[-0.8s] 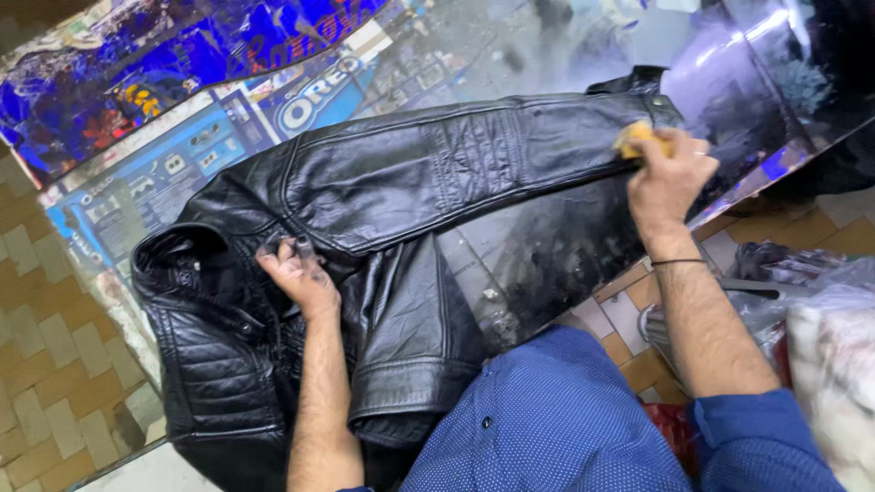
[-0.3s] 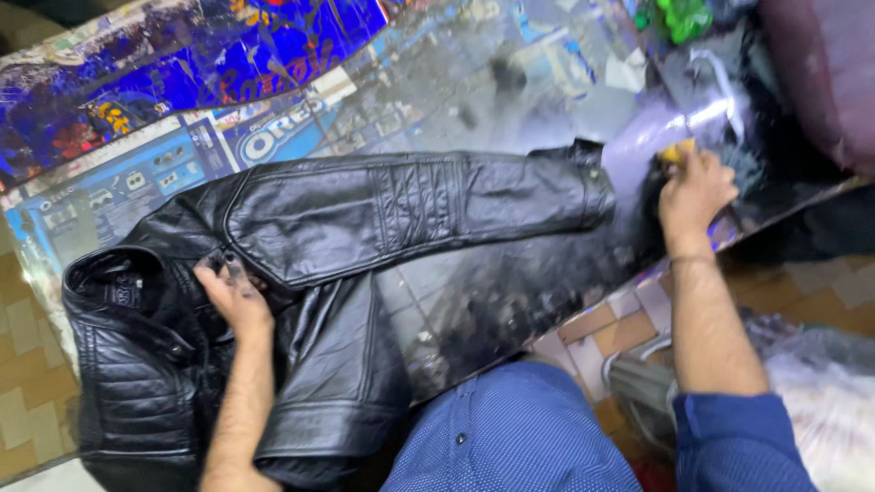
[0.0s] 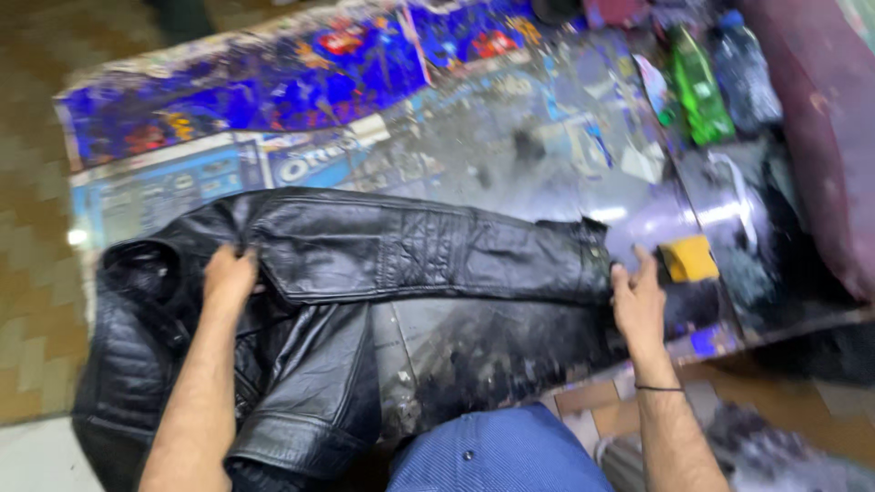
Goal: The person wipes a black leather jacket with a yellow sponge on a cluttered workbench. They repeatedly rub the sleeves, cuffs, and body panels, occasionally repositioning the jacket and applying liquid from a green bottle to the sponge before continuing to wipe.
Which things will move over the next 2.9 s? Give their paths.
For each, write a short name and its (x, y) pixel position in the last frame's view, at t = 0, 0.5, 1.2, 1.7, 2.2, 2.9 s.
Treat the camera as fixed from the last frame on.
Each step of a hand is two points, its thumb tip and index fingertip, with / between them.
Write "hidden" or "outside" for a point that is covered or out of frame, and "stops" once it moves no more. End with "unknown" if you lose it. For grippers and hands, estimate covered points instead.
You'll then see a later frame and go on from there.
black leather jacket: (273, 307) (237, 251) (261, 261) (277, 271) (273, 308) (275, 317)
left hand: (256, 242)/(245, 247) (100, 71)/(108, 72) (255, 380)/(241, 355) (268, 368)/(207, 374) (262, 421)/(198, 450) (417, 407)/(416, 352)
right hand: (618, 271)/(640, 247) (573, 124)/(596, 92) (619, 263)/(609, 258) (593, 218)/(597, 198) (612, 226)/(619, 208) (530, 343)/(536, 288)

